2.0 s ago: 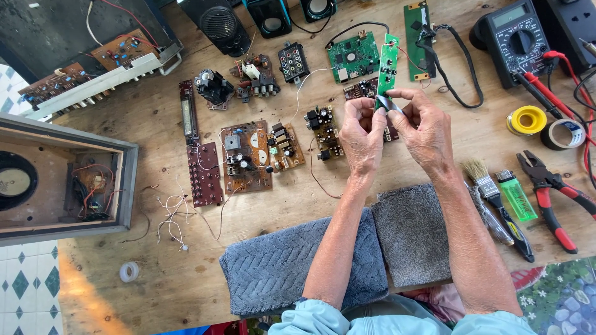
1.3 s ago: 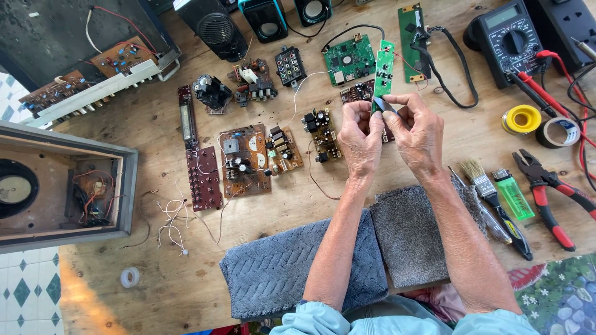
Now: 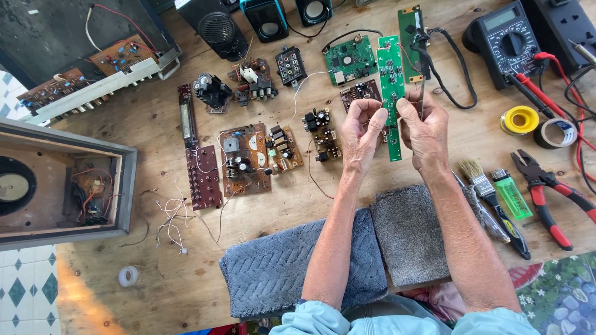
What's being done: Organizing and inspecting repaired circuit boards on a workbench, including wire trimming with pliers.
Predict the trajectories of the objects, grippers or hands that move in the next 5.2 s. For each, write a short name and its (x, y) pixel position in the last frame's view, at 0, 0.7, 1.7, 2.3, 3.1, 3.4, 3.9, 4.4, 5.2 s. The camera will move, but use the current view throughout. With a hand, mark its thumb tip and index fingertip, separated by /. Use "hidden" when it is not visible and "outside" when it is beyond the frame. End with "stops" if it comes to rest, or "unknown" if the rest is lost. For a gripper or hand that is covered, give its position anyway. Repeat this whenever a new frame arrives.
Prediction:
long bright green circuit board: (391, 95) (391, 99) (387, 103) (387, 100) (388, 105) (388, 101) (388, 108) stops
left hand: (384, 109)/(378, 103) (372, 111)/(375, 113) (367, 111)/(369, 112) (370, 114)/(375, 110) (372, 114)/(380, 108) (369, 112)/(376, 110) (376, 118)/(378, 120) (380, 121)/(380, 120) (381, 128)/(379, 123)
right hand: (398, 99)/(398, 100) (398, 104)/(400, 105) (396, 105)/(398, 108) (396, 104)/(397, 107) (399, 105)/(400, 106) (396, 104)/(398, 105) (396, 112)/(397, 107) (398, 109)/(399, 107) (401, 110)/(401, 109)

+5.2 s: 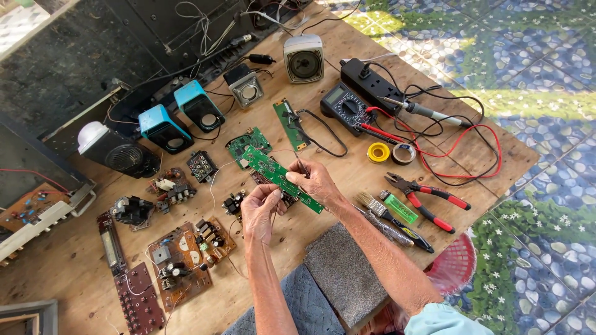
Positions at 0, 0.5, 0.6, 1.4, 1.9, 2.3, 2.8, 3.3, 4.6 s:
left hand: (280, 192)/(278, 189) (278, 189)/(278, 187) (277, 188)/(278, 187) (275, 191)/(275, 186) (277, 189)/(271, 183) (279, 188)/(277, 186) (269, 188)/(268, 187) (269, 185)/(273, 185) (266, 184)/(269, 186)

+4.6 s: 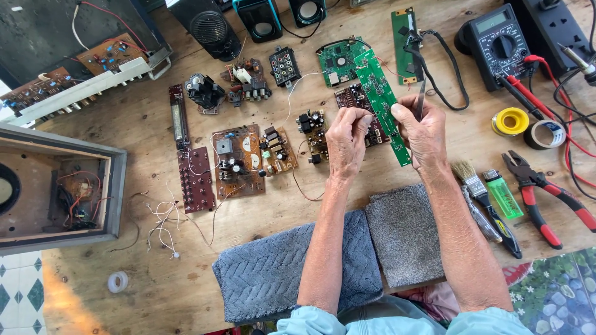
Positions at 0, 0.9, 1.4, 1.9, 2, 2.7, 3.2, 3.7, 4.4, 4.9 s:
flat steel knife blade: (420, 100) (423, 99) (423, 99) (427, 99) (425, 99) (408, 104) (415, 108) (456, 121) stops
gray speckled cloth: (409, 235) (409, 235) (409, 235) (409, 235) (409, 235) (409, 235) (409, 235) (409, 235) (439, 239) (437, 233)
left hand: (367, 114)/(369, 118) (372, 117)/(370, 119) (372, 117)/(371, 126) (376, 118)/(376, 123) (375, 117)/(376, 121) (367, 118)/(369, 116) (373, 120)/(376, 119) (379, 120)/(382, 122) stops
right hand: (392, 106)/(394, 106) (394, 103)/(397, 104) (395, 105)/(396, 106) (397, 104)/(400, 105) (394, 104)/(397, 105) (387, 108)/(393, 93) (399, 115)/(397, 99) (540, 153)/(543, 140) (428, 228)/(433, 229) (535, 211)/(554, 189)

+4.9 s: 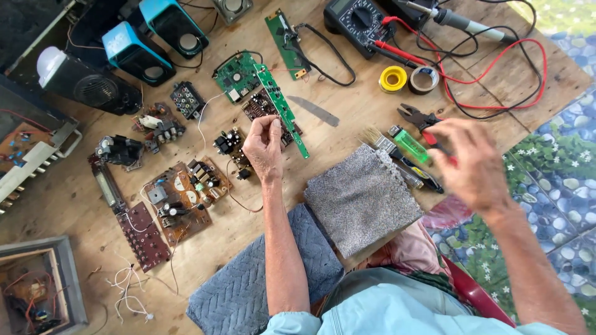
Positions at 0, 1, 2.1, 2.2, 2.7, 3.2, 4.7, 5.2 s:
long bright green circuit board: (280, 107) (278, 114) (281, 119) (281, 119) (281, 119) (281, 109) (279, 103) (276, 95)
red and black pliers: (430, 128) (370, 131) (319, 117) (315, 117) (312, 119) (314, 120) (307, 107) (303, 105)
left hand: (275, 120)/(279, 122) (272, 128)/(275, 124) (272, 120)/(272, 122) (272, 119)/(273, 120) (275, 119)/(271, 111) (283, 116)/(280, 109) (279, 119)/(278, 110) (285, 120)/(278, 119)
right hand: (428, 153)/(432, 129) (383, 145)/(373, 148) (335, 141)/(334, 124) (331, 141)/(332, 124) (324, 134)/(330, 126) (327, 134)/(313, 100) (310, 122)/(322, 101) (310, 118)/(318, 103)

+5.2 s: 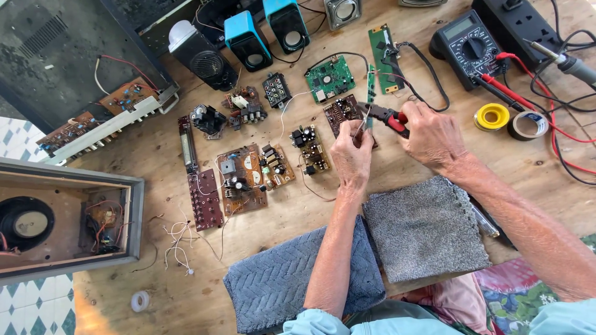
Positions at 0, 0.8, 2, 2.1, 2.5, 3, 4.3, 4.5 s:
long bright green circuit board: (369, 102) (372, 112) (382, 116) (383, 116) (406, 121) (408, 96) (409, 102) (409, 102)
red and black pliers: (392, 118) (515, 160) (510, 174) stops
dark green strip board with black cable: (386, 60) (386, 60) (386, 60) (386, 60) (386, 60) (386, 39) (383, 48) (383, 48)
left hand: (369, 129)/(363, 125) (364, 129)/(365, 126) (379, 127)/(378, 119) (375, 125)/(375, 119) (346, 123)/(356, 114) (345, 122)/(353, 112) (339, 123)/(345, 117) (288, 127)/(290, 119)
right hand: (394, 132)/(407, 119) (504, 175)/(508, 143) (376, 141)/(382, 133) (380, 142)/(384, 133) (408, 144)/(414, 133) (418, 122)/(420, 106) (360, 128)/(356, 127) (323, 144)/(316, 141)

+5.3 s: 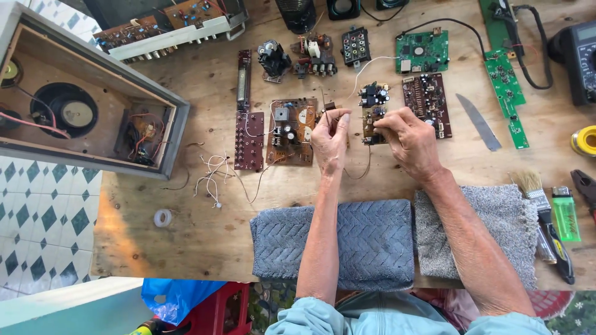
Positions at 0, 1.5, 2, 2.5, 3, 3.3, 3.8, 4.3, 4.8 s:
left hand: (348, 115)/(349, 111) (363, 123)/(360, 119) (360, 125)/(359, 121) (360, 124)/(359, 120) (359, 126)/(359, 121) (359, 126)/(359, 121) (361, 123)/(358, 115) (355, 118)/(353, 117) (355, 119)/(355, 114)
right hand: (377, 126)/(376, 127) (384, 119)/(384, 116) (378, 125)/(380, 122) (379, 123)/(382, 121) (382, 123)/(384, 121) (383, 122)/(385, 121) (379, 122)/(381, 118) (371, 126)/(372, 123) (376, 122)/(377, 120)

